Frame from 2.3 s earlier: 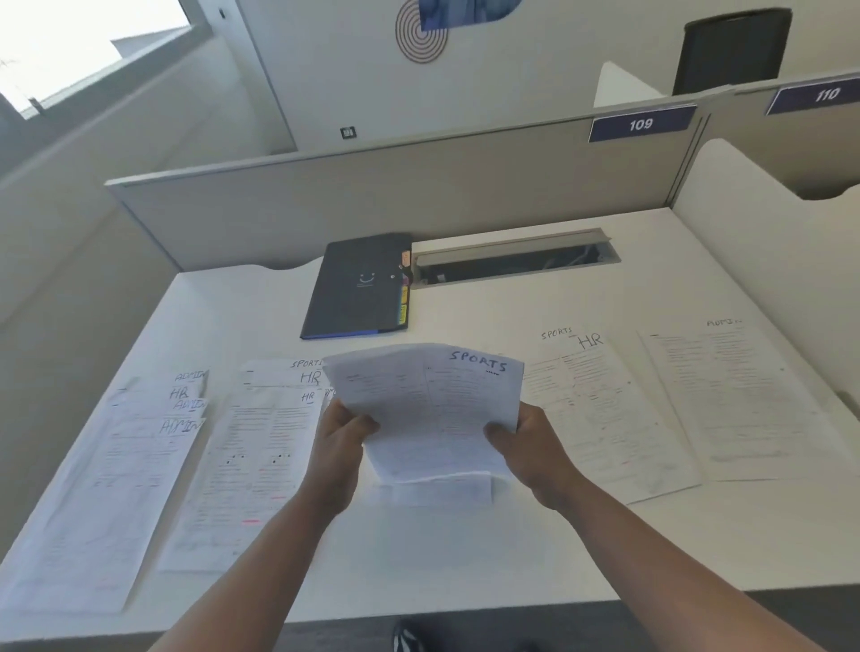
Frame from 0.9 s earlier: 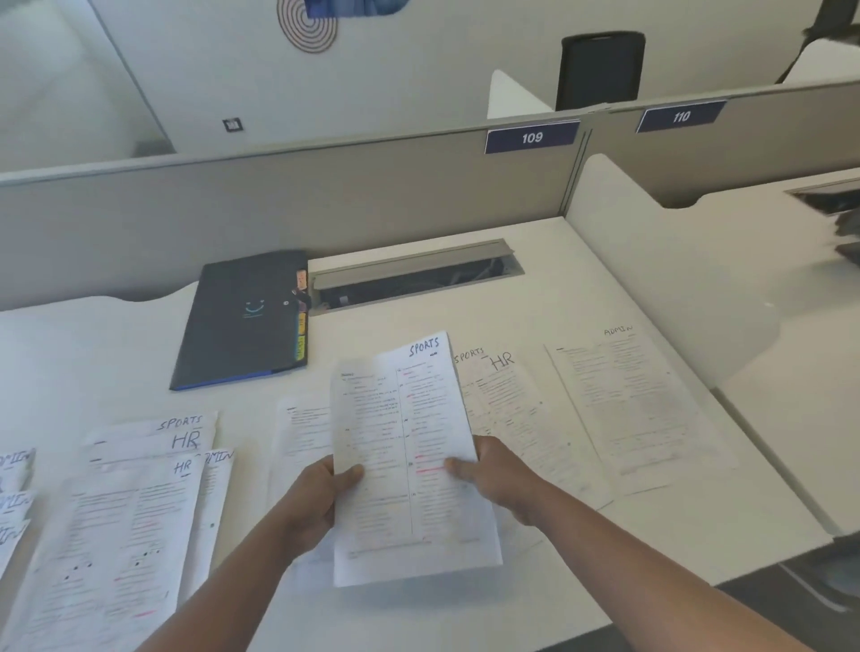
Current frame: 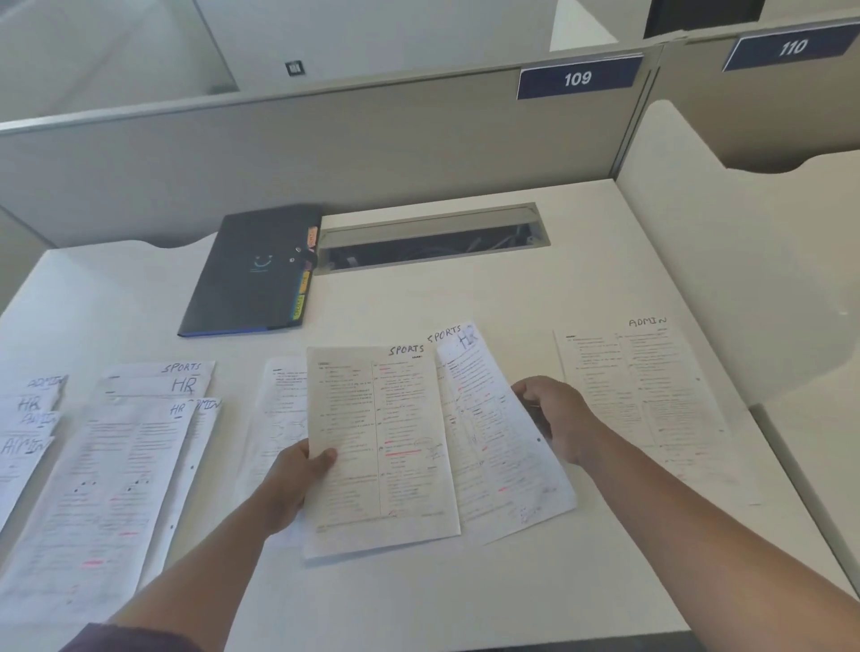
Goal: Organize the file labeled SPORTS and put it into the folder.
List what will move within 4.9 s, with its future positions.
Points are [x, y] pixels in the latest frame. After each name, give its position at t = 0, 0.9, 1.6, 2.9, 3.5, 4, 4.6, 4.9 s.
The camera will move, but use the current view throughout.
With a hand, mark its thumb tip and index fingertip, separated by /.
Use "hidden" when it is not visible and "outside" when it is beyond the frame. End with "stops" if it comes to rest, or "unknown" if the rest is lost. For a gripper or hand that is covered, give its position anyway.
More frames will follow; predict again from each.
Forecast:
stack of SPORTS papers: [379, 448] [381, 445] [362, 426] [390, 429] [393, 426] [393, 428] [399, 435] [410, 439]
SPORTS sheet with faint sketches: [494, 419] [494, 327] [516, 345] hidden hidden hidden hidden hidden
left hand: [335, 454]/[342, 450] [335, 453]/[341, 449] [316, 442]/[329, 432] [328, 431]/[321, 408] [329, 435]/[333, 420] [322, 430]/[332, 427] [331, 437]/[334, 433] [340, 438]/[344, 435]
right hand: [529, 409]/[509, 406] [548, 321]/[540, 309] [590, 333]/[580, 331] [466, 420]/[490, 364] [488, 408]/[471, 394] [498, 387]/[485, 385] [513, 376]/[497, 378] [511, 377]/[498, 376]

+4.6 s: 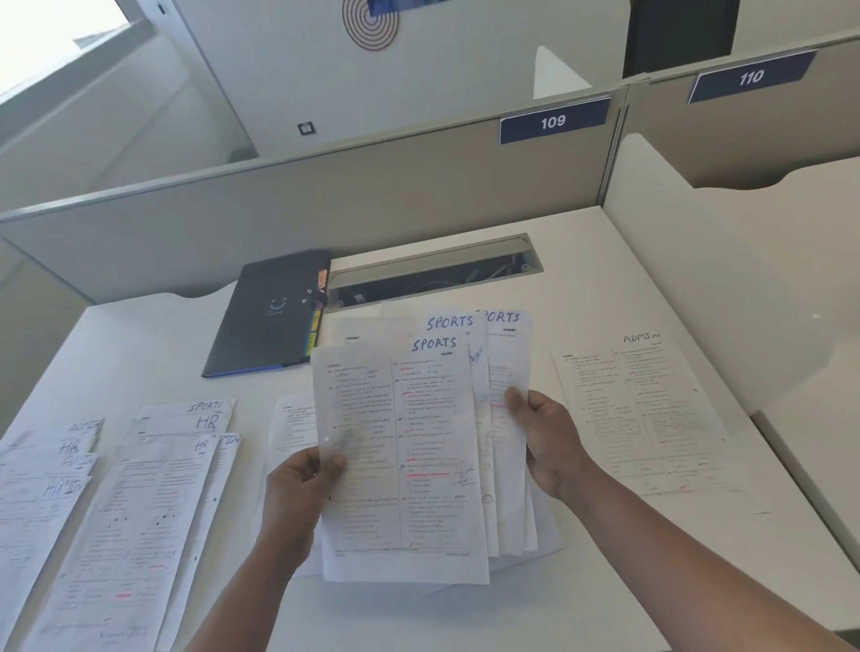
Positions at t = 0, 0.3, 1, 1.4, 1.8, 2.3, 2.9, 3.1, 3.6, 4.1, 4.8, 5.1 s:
stack of SPORTS papers: [403, 457] [413, 460] [406, 457] [416, 455] [426, 442] [448, 443] [455, 404] [462, 357] [449, 404] [454, 405] [434, 459] [416, 468]
left hand: [340, 461]/[343, 458] [348, 462]/[352, 459] [352, 467]/[358, 456] [363, 462]/[373, 454] [380, 453]/[390, 439] [417, 453]/[437, 437] [402, 419]/[370, 375] [394, 398]/[397, 380] [385, 422]/[400, 398] [410, 442]/[422, 424] [362, 450]/[367, 445] [294, 469]/[278, 450]
right hand: [506, 395]/[493, 398] [505, 396]/[493, 396] [502, 394]/[497, 374] [496, 401]/[491, 374] [479, 410]/[479, 379] [477, 400]/[461, 375] [508, 395]/[500, 370] [515, 382]/[510, 358] [512, 419]/[496, 404] [504, 439]/[488, 430] [466, 461]/[460, 447] [444, 472]/[439, 457]

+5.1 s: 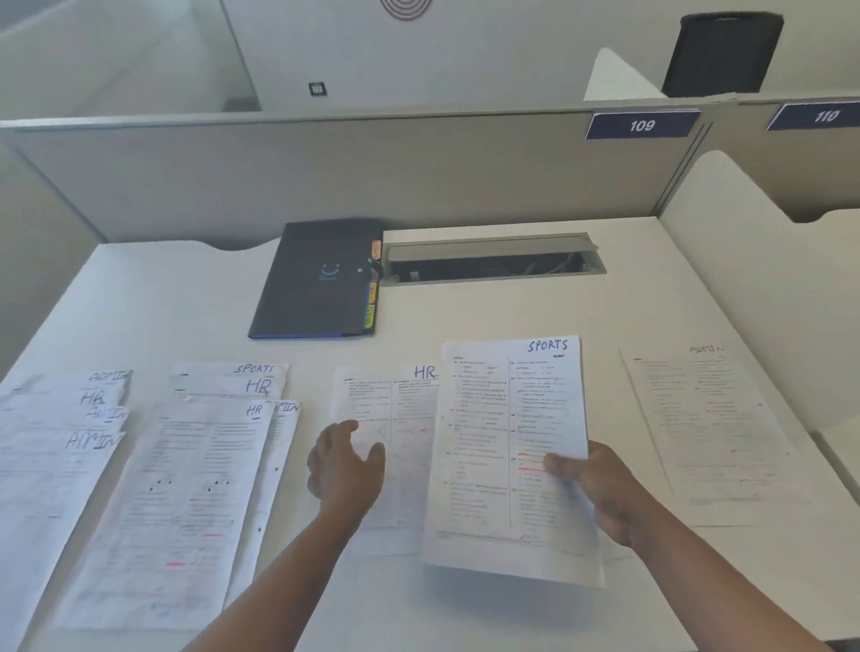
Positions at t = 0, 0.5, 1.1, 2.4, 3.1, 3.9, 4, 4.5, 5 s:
stack of SPORTS papers: [511, 454] [443, 447] [332, 442] [314, 457] [374, 438] [372, 438] [364, 437] [282, 435] [258, 444]
SPORTS sheet with two diagrams: [230, 370] [230, 370] [230, 370] [230, 370] [230, 370] [230, 370] [230, 370] [230, 370] [202, 378]
HR sheet with dot diagrams: [175, 504] [175, 504] [175, 504] [175, 504] [157, 505] [152, 546] [161, 508] stops
left hand: [374, 444]/[352, 423] [302, 490]/[258, 467] [174, 501]/[128, 485] [239, 448]/[244, 446] [205, 508]/[206, 452] [266, 487]/[245, 440] [247, 459]/[221, 423] [149, 392]/[139, 388] [167, 373]/[146, 369]
right hand: [544, 462]/[535, 446] [472, 443]/[461, 429] [355, 440]/[347, 426] [359, 431]/[357, 427] [402, 423]/[408, 417] [396, 422]/[407, 416] [388, 421]/[399, 415] [315, 418]/[316, 412] [289, 427]/[292, 423]

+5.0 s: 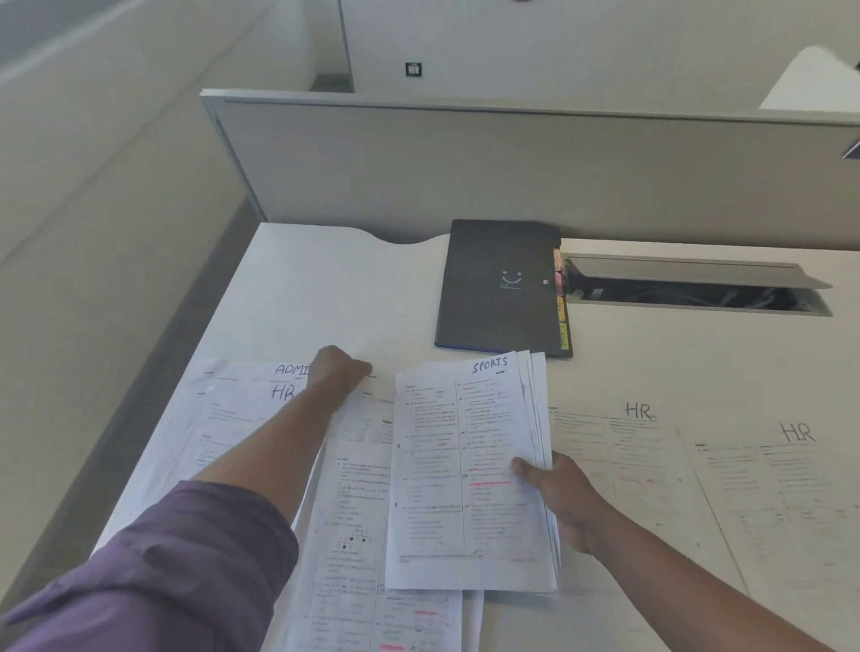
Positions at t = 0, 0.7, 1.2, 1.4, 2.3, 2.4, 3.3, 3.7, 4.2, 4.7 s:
stack of SPORTS papers: [470, 472] [501, 444] [543, 438] [582, 439] [761, 506] [770, 509] [749, 504] [753, 524] [756, 532] [765, 531]
SPORTS sheet with two diagrams: [378, 380] [405, 335] [449, 271] [513, 288] [620, 474] [626, 480] hidden hidden hidden hidden
left hand: [363, 377]/[349, 372] [386, 311]/[384, 317] [441, 203]/[431, 220] [508, 157]/[503, 177] [638, 362]/[630, 397] [658, 378]/[651, 399] [674, 448]/[658, 437] [679, 468]/[666, 456] [677, 478]/[654, 480] [684, 486]/[665, 466]
right hand: [510, 459]/[504, 453] [547, 442]/[538, 436] [594, 440]/[585, 431] [637, 439]/[625, 427] outside/[827, 480] outside/[828, 478] [850, 480]/[811, 456] outside/[818, 450] outside/[820, 456] outside/[825, 463]

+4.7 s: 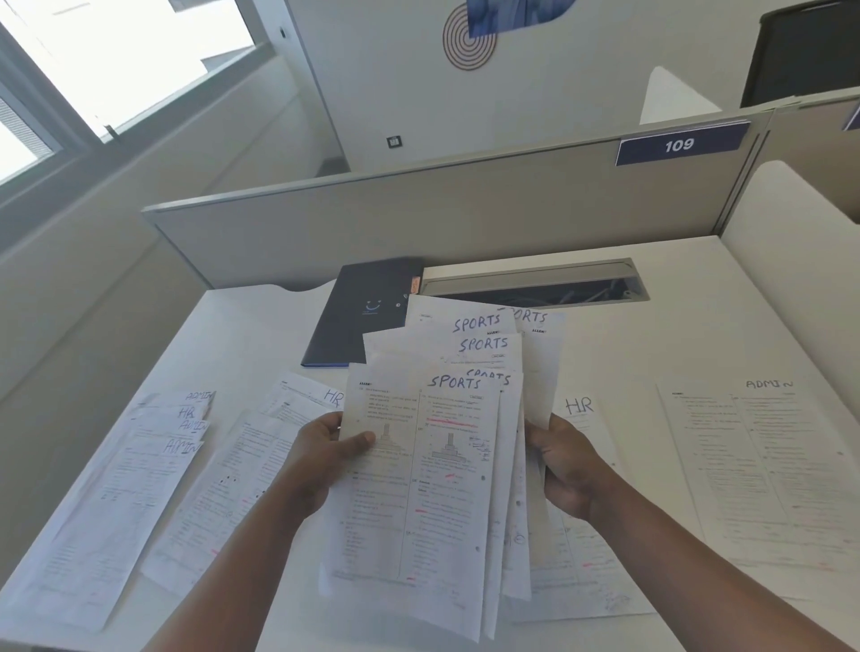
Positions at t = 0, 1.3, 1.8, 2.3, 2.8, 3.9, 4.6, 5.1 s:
stack of SPORTS papers: [433, 470] [459, 390] [476, 417] [484, 424] [486, 417] [476, 439] [472, 440] [474, 415]
left hand: [374, 441]/[373, 429] [402, 382]/[400, 375] [387, 407]/[413, 394] [426, 439]/[438, 420] [442, 440]/[442, 428] [386, 433]/[388, 426] [399, 471]/[408, 455] [388, 421]/[360, 404]
right hand: [508, 419]/[492, 415] [515, 418]/[504, 394] [534, 437]/[508, 415] [533, 458]/[513, 444] [529, 455]/[518, 440] [556, 454]/[548, 430] [544, 478]/[540, 456] [538, 436]/[531, 424]

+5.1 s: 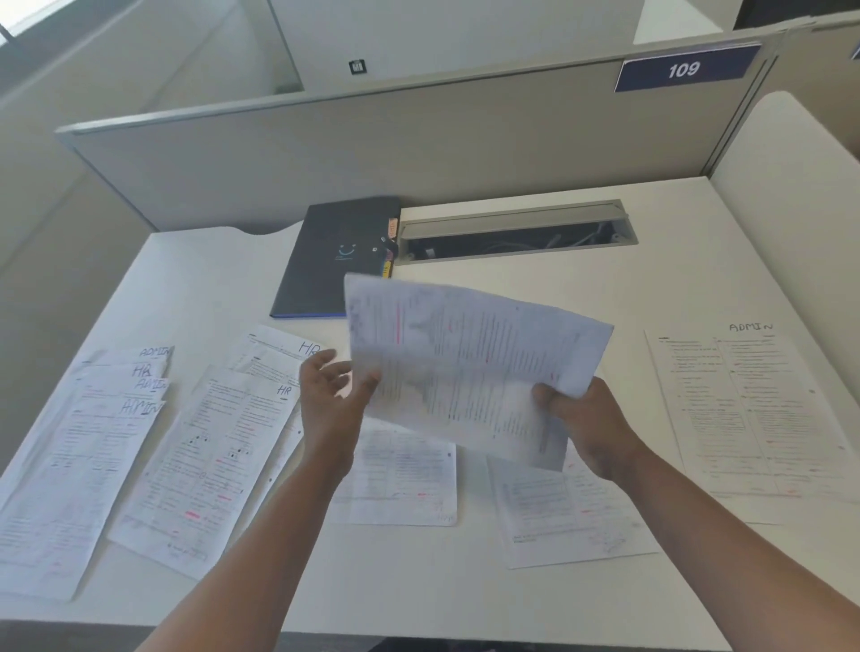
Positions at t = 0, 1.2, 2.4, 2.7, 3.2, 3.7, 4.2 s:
stack of SPORTS papers: [468, 366] [358, 287] [458, 233] [457, 231] [466, 227] [449, 206] [411, 213]
left hand: [376, 374]/[343, 357] [316, 299]/[324, 296] [342, 286]/[353, 286] [313, 277]/[326, 290] [302, 279]/[303, 290] stops
right hand: [535, 385]/[529, 373] [400, 329]/[397, 324] [458, 285]/[458, 273] [459, 284]/[457, 270] [462, 281]/[461, 268] [465, 256]/[454, 249] [441, 252]/[424, 245]

